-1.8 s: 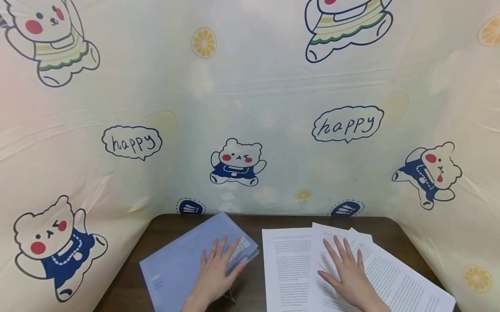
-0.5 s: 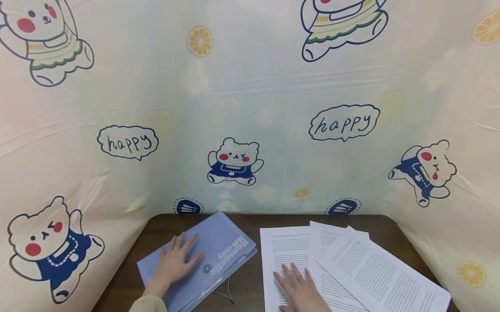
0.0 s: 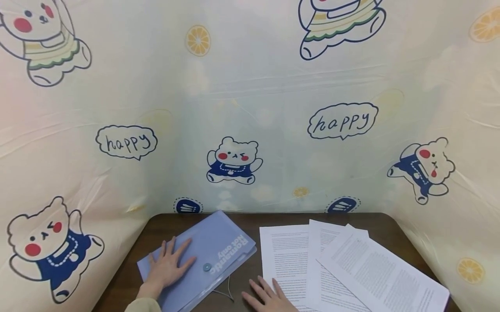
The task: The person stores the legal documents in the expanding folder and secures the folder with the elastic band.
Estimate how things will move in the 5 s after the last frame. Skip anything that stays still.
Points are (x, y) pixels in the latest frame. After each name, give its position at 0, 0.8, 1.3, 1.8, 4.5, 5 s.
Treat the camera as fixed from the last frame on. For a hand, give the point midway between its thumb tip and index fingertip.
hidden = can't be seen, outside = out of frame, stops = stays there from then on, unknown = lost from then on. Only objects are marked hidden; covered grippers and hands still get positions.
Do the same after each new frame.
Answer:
blue expanding folder: (196, 263) (199, 264) (201, 266) (202, 267) (216, 272) (217, 273)
left hand: (185, 249) (189, 256) (191, 264) (192, 266) (208, 280) (210, 281)
right hand: (235, 311) outside outside outside outside (238, 311)

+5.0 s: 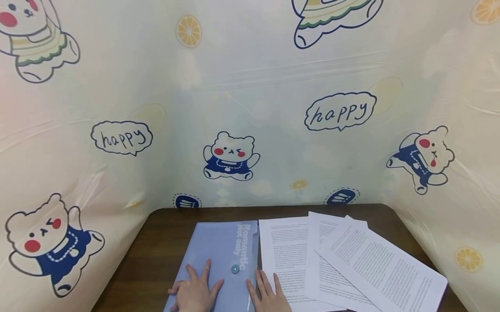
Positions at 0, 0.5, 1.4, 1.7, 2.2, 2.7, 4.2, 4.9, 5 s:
left hand: (210, 274) (209, 275) (242, 245) (246, 249) (246, 251) (247, 256) (245, 253) (239, 250) (238, 247)

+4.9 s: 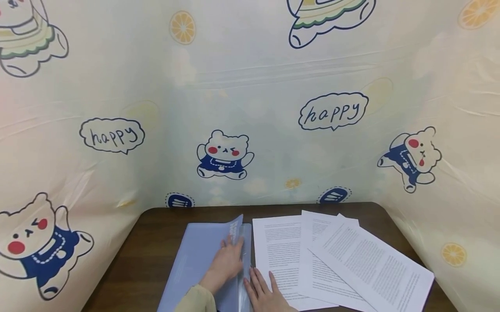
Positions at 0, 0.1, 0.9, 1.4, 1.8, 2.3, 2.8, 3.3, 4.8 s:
left hand: (233, 249) (232, 246) (217, 234) (208, 231) (206, 231) (201, 230) (196, 228) (189, 229) (180, 231)

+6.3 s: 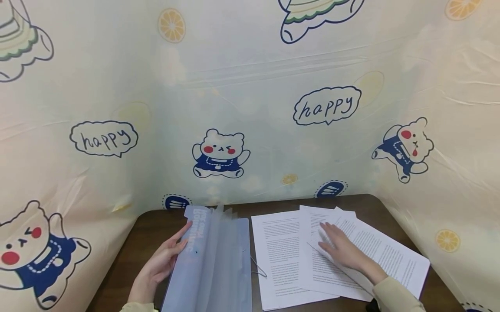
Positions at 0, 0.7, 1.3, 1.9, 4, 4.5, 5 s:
white printed document: (370, 254) (370, 254) (370, 255) (364, 260) hidden (331, 247) (320, 242)
right hand: (312, 234) (348, 220) (357, 230) (365, 237) unknown

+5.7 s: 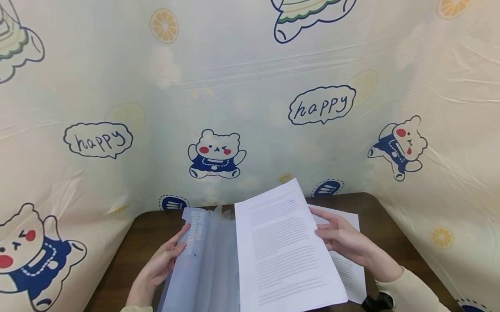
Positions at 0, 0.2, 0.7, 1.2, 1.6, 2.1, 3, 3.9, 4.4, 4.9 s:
blue expanding folder: (205, 263) (200, 262) (195, 262) stops
white printed document: (284, 251) (275, 252) (260, 257) (250, 257) (247, 257) (247, 258) (235, 260) (232, 262) (228, 262) (225, 263)
right hand: (303, 221) (295, 224) (278, 229) (268, 228) (266, 229) (265, 229) (253, 239) (247, 241) (244, 242) (237, 244)

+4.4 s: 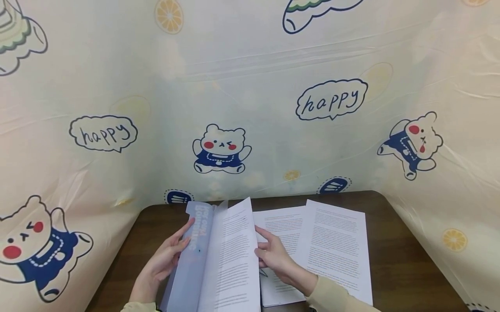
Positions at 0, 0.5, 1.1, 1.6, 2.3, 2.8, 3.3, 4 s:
blue expanding folder: (195, 258) (197, 259) (197, 259) (199, 260) (202, 261) (204, 260) stops
left hand: (183, 228) (186, 229) (185, 230) (188, 228) (189, 230) (193, 230) stops
right hand: (248, 238) (242, 241) (245, 241) (243, 244) (233, 250) (231, 253) (231, 253) (239, 252)

